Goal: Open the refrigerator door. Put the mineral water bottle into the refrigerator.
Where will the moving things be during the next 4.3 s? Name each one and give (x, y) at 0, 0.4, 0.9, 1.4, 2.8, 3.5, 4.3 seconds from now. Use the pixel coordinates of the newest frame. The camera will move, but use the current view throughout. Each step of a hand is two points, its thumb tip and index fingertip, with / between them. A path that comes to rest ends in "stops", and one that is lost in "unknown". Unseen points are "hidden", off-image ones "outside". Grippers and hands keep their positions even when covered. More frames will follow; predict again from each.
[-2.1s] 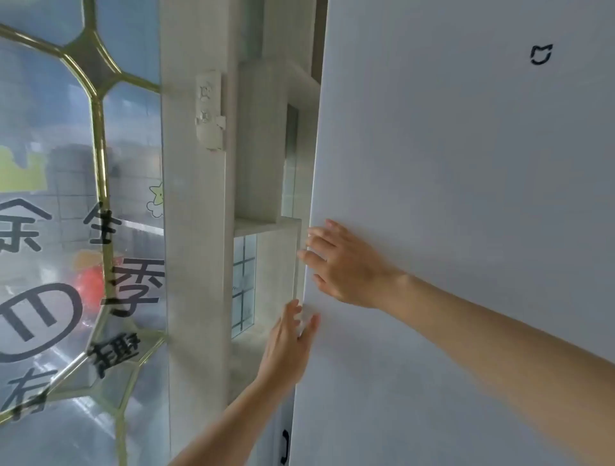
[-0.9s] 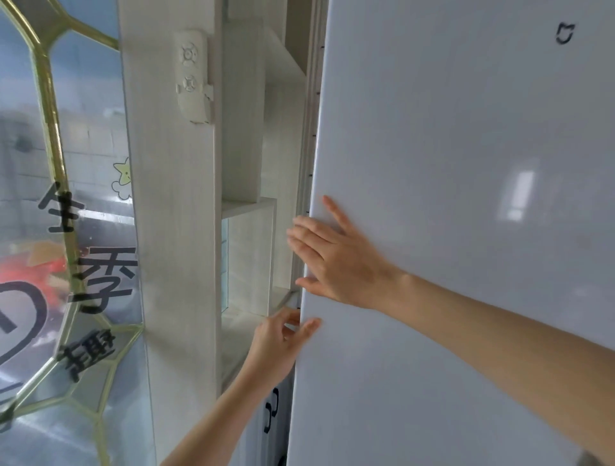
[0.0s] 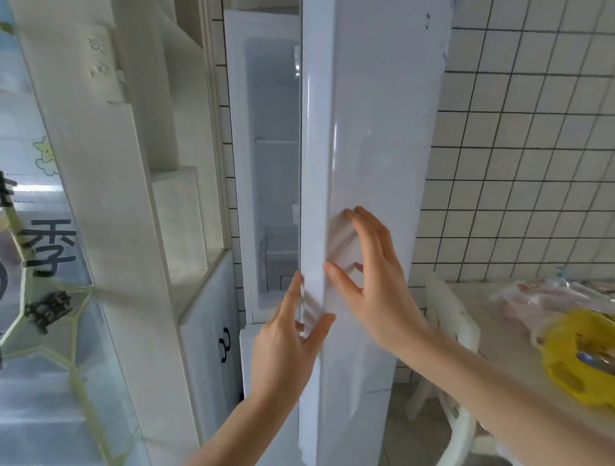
white refrigerator door: (360, 211) (428, 237) (559, 224) (566, 230) outside stops
yellow plastic bag: (581, 357) (581, 357) (581, 357) (581, 357) (581, 357) outside outside
left hand: (334, 315)/(298, 267) (479, 374)/(442, 312) outside outside outside outside outside
right hand: (327, 262)/(349, 209) (490, 302)/(510, 240) outside outside outside outside outside

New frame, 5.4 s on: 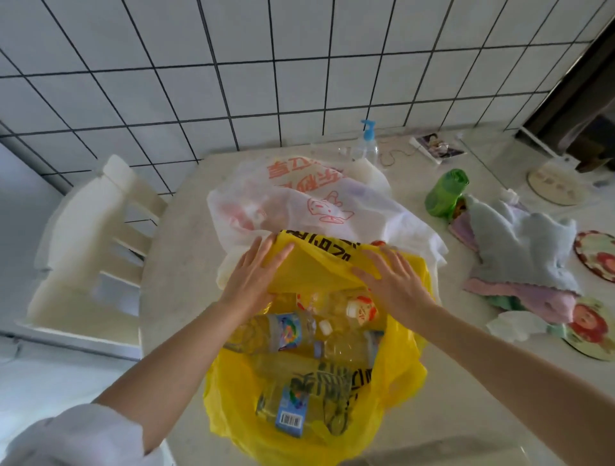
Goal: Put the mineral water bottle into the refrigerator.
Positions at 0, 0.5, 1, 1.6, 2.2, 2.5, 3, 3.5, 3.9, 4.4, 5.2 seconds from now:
yellow plastic bag: (317, 346) (318, 328) (321, 336) (323, 342) stops
purple-capped water bottle: (274, 333) (274, 333) (274, 333) (274, 334) (263, 333) (264, 322) (276, 314) (275, 317) (236, 338) outside outside
white-capped water bottle with red label: (322, 305) (322, 305) (322, 305) (316, 299) (316, 293) (316, 283) (311, 285) (310, 285) (321, 309) outside outside
left hand: (273, 295)/(289, 240) (274, 232)/(284, 229) (255, 251)/(250, 245) (254, 322)/(244, 304) (263, 350)/(248, 311) (267, 336)/(254, 298) (291, 331)/(277, 299) (293, 338)/(275, 305) (264, 368)/(222, 320) outside outside
right hand: (381, 302)/(356, 264) (381, 233)/(381, 235) (375, 249)/(376, 241) (342, 322)/(340, 292) (343, 305)/(350, 298) (331, 279)/(334, 267) (298, 307)/(310, 264) (292, 304)/(309, 268) (301, 330)/(334, 280) outside outside

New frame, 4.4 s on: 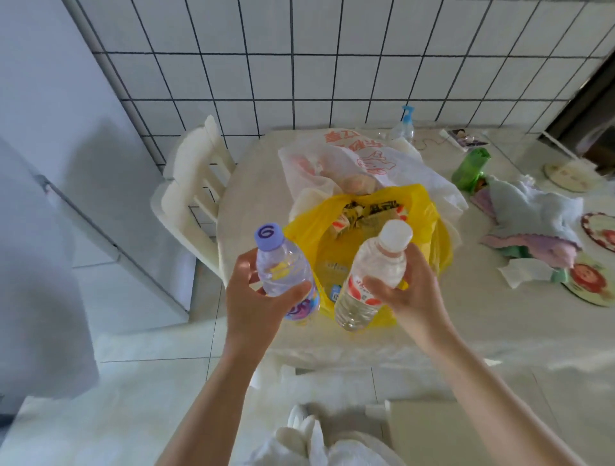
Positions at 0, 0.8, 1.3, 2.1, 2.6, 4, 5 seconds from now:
purple-capped water bottle: (286, 274) outside outside outside outside outside outside
white-capped water bottle with red label: (372, 277) outside outside outside outside outside outside
left hand: (307, 289)/(276, 256) outside outside outside outside outside outside
right hand: (359, 284)/(380, 247) outside outside outside outside outside outside

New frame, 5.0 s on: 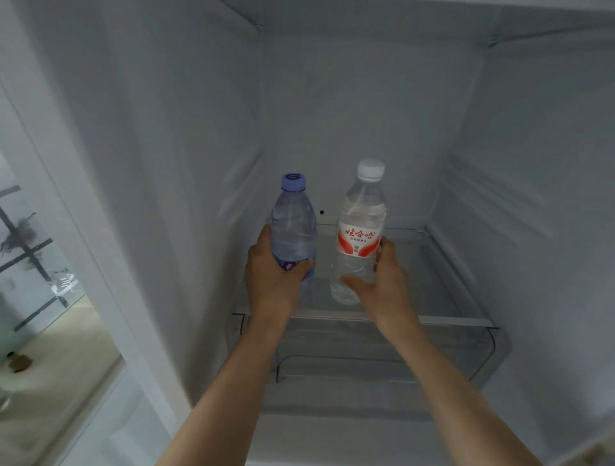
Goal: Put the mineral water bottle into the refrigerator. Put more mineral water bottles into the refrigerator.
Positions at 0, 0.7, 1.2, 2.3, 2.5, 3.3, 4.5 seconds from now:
purple-capped water bottle: (293, 231) (288, 184) (286, 185) (265, 236) (265, 236) hidden hidden
white-capped water bottle with red label: (359, 233) (326, 181) (322, 180) (308, 224) (308, 224) hidden hidden
left hand: (314, 254)/(291, 231) (305, 208)/(285, 194) (298, 208)/(276, 190) outside outside unknown
right hand: (340, 275)/(366, 236) (317, 219)/(335, 193) (313, 218)/(330, 195) outside outside unknown

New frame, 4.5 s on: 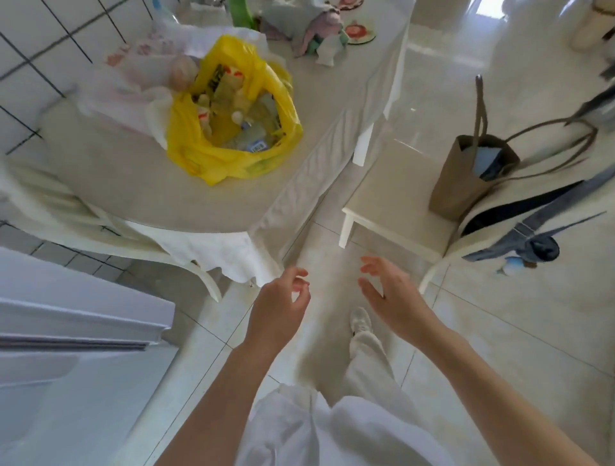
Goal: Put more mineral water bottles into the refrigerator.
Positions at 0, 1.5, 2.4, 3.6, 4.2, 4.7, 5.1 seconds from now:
purple-capped water bottle: (248, 141) (248, 141) (260, 143) (231, 73) (211, 77) (203, 107) (238, 126)
purple-capped water bottle: (266, 113) (243, 71) (250, 76) (247, 34) (247, 65) (219, 16) (264, 55)
left hand: (304, 285)/(308, 276) (253, 151)/(240, 146) (259, 162)/(244, 145) (225, 82)/(237, 115) (234, 79)/(239, 104) (221, 112)/(224, 127) (255, 131)/(248, 140)
right hand: (360, 279)/(361, 260) (249, 111)/(241, 109) (257, 114)/(241, 117) (252, 69)/(246, 56) (261, 110)/(244, 88) (234, 69)/(224, 50) (269, 105)/(254, 91)

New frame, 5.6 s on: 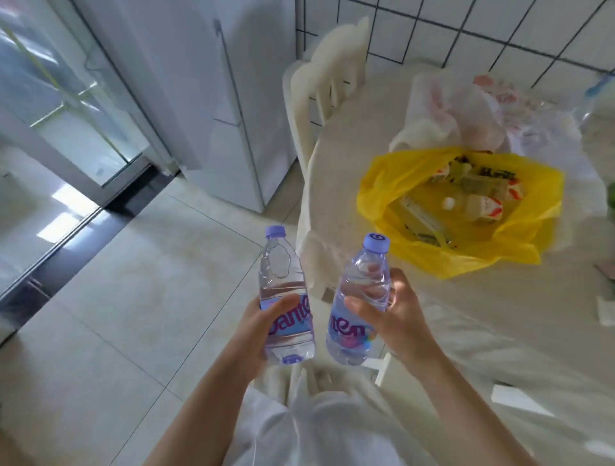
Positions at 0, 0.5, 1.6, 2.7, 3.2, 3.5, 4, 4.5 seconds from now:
purple-capped water bottle: (284, 298) (53, 374) outside outside outside outside outside outside
purple-capped water bottle: (359, 301) (139, 337) outside outside outside outside outside outside
left hand: (303, 304)/(303, 298) (66, 372)/(68, 354) outside outside outside outside outside outside
right hand: (346, 303)/(362, 276) (115, 350)/(145, 309) outside outside outside outside outside outside

